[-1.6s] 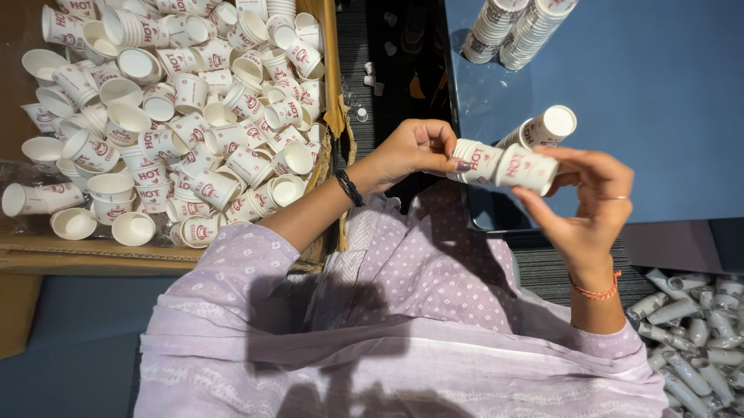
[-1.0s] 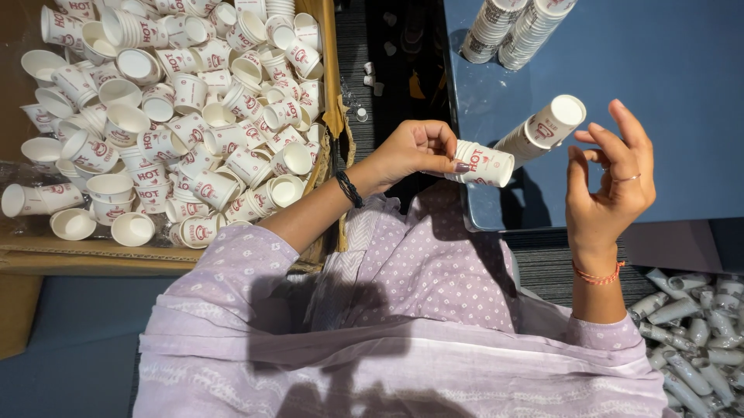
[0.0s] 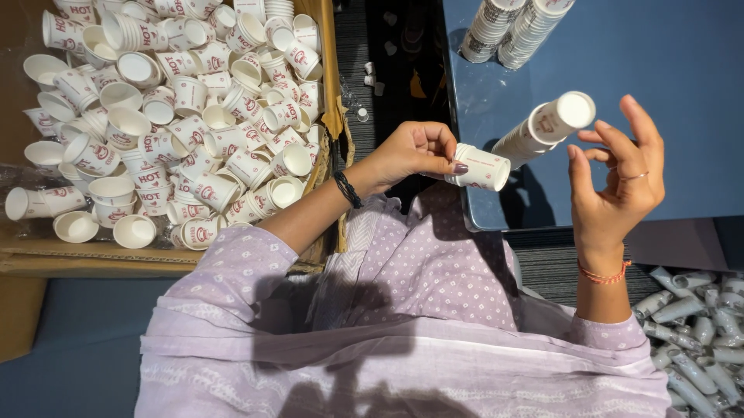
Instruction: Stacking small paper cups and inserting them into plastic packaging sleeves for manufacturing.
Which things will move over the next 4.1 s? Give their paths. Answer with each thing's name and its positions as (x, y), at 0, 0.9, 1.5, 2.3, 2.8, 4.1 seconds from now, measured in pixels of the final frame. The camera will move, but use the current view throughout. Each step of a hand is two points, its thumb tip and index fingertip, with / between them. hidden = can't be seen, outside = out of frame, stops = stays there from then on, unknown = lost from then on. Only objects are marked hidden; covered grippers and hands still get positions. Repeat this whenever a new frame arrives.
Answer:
short stack of nested paper cups: (479, 168) (477, 164) (480, 165) (480, 165) (474, 159) (458, 150)
white printed paper cup: hidden (585, 133) (560, 114) (559, 96) (512, 89) hidden
left hand: (456, 167)/(452, 158) (455, 162)/(451, 155) (456, 163)/(452, 156) (455, 163)/(451, 156) (448, 157)/(444, 149) (444, 146)/(443, 136)
right hand: (575, 146)/(598, 127) (577, 155)/(602, 151) (558, 151)/(567, 148) (522, 162)/(581, 107) (568, 65)/(595, 22) (546, 135)/(613, 82)

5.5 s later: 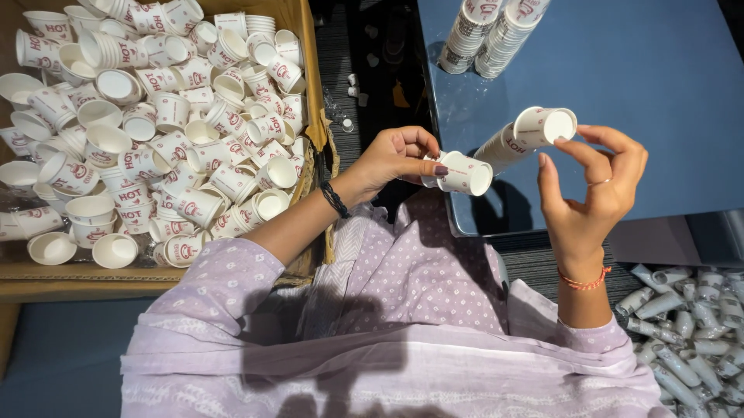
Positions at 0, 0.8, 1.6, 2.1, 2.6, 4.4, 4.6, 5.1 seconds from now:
short stack of nested paper cups: (460, 173) (461, 183) (543, 159) (580, 124) (553, 114) hidden hidden hidden
left hand: (439, 168)/(437, 155) (440, 174)/(440, 162) (442, 186)/(464, 140) (444, 184)/(465, 161) (446, 190)/(469, 167) outside outside outside
right hand: (535, 160)/(553, 151) (547, 154)/(553, 160) (514, 170)/(555, 148) (550, 145)/(618, 122) (564, 139)/(601, 106) unknown

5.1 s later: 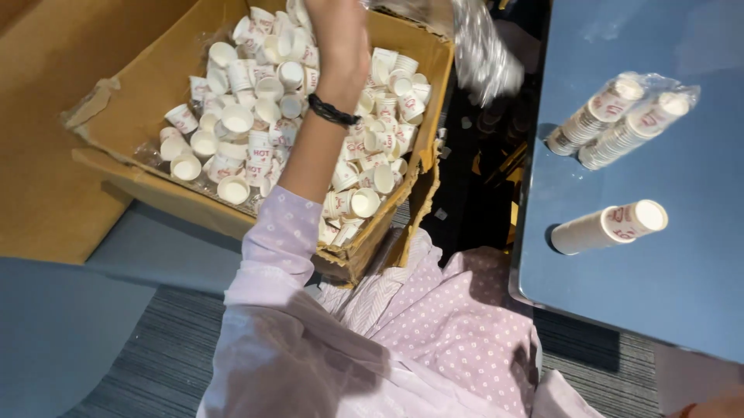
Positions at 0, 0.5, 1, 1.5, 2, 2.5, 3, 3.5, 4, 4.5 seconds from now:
tall stack of paper cups: (604, 228) (604, 228) (604, 228) (604, 228) (604, 228) (604, 228) (622, 238) (634, 235) (632, 236) (642, 232)
clear plastic sleeve: (482, 52) (638, 323) (642, 215) (679, 203) (667, 209) (653, 228) (636, 231) (645, 231) (641, 235) (650, 231)
left hand: outside (716, 279)/(741, 276) (648, 209)/(659, 191) (642, 214)/(660, 208) (626, 224)/(638, 215) (594, 227)/(624, 213) (567, 235)/(593, 226) (582, 258)/(620, 226) (608, 259)/(634, 218) (616, 269)/(660, 212)

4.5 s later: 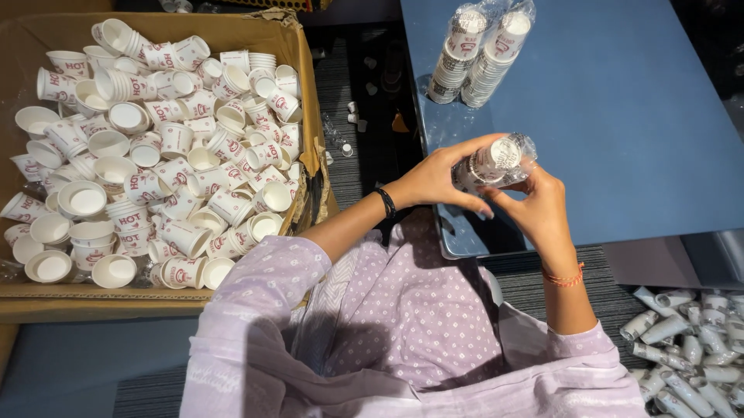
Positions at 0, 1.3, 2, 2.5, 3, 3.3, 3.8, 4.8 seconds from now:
tall stack of paper cups: (493, 164) (487, 139) (483, 161) (496, 148) (498, 147) (487, 148) (492, 139) (478, 149)
clear plastic sleeve: (498, 161) (491, 136) (486, 160) (495, 149) (496, 148) (484, 149) (490, 140) (477, 148)
left hand: (483, 206)/(498, 142) (475, 192)/(471, 143) (459, 182)/(469, 149) (478, 189)/(483, 164) (475, 182)/(469, 186) (485, 198)/(481, 196) (482, 192)/(486, 185) (484, 203)/(489, 187)
right hand: (485, 187)/(498, 160) (486, 187)/(503, 170) (474, 203)/(489, 185) (500, 187)/(509, 191) (503, 189)/(510, 195) (504, 194)/(510, 193) (497, 189)/(499, 182) (491, 194)/(497, 174)

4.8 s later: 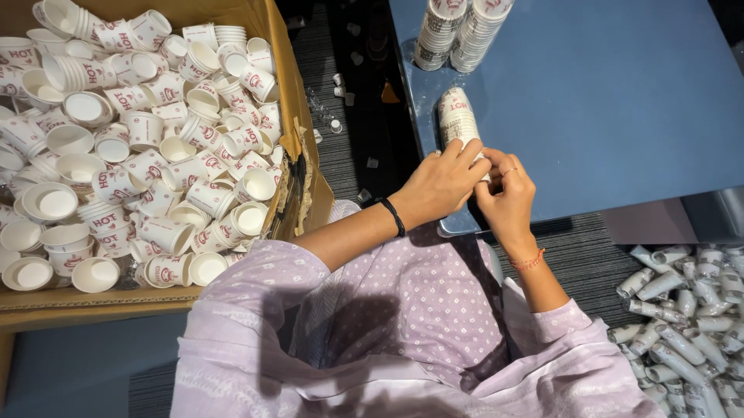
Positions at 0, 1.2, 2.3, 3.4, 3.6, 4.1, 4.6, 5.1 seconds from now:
tall stack of paper cups: (462, 128) (463, 104) (467, 69) stops
clear plastic sleeve: (462, 125) (465, 102) (470, 65) stops
left hand: (472, 184)/(477, 167) (461, 143)/(444, 89) (447, 154)/(449, 105) (458, 158)/(456, 100) (442, 140)/(435, 68) (225, 80)/(210, 44) (239, 77)/(223, 34) (231, 96)/(224, 66)
right hand: (480, 173)/(485, 152) (465, 179)/(491, 155) (445, 173)/(457, 129) (449, 164)/(449, 131) stops

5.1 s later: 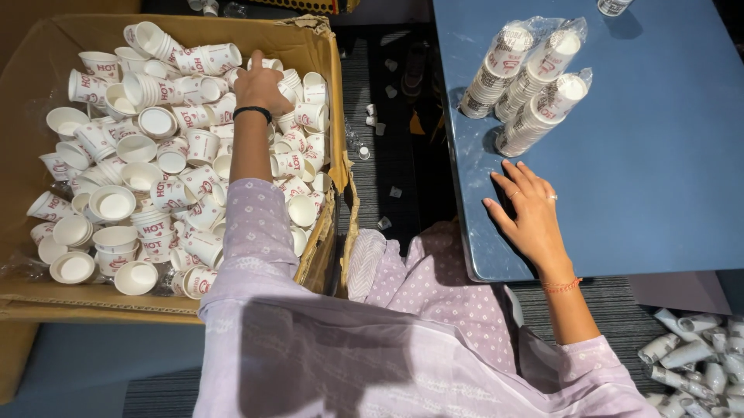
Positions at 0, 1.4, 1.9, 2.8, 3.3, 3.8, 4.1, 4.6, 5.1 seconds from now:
handful of paper cups: (272, 77) (461, 219) (449, 199) (454, 214) (460, 215) (464, 222) (460, 216) stops
white printed paper cup: hidden (502, 202) (529, 207) (508, 226) stops
white printed paper cup: hidden hidden hidden (509, 208) (532, 212) hidden hidden hidden hidden
white printed paper cup: hidden hidden hidden hidden hidden (495, 216) (528, 210) (528, 213) hidden
white printed paper cup: hidden hidden hidden hidden hidden hidden hidden (486, 207) (522, 208)
left hand: (284, 112)/(281, 84) (445, 234)/(468, 215) (442, 207)/(454, 190) (450, 217)/(460, 206) (454, 216)/(463, 205) (459, 230)/(468, 219) (454, 219)/(461, 211) stops
right hand: (486, 203)/(495, 174) (503, 219)/(515, 194) (520, 214)/(530, 185) (515, 230)/(527, 201) (541, 228)/(542, 190) (488, 236)/(507, 202) (524, 225)/(544, 198) (530, 222)/(542, 190) (523, 225)/(537, 198)

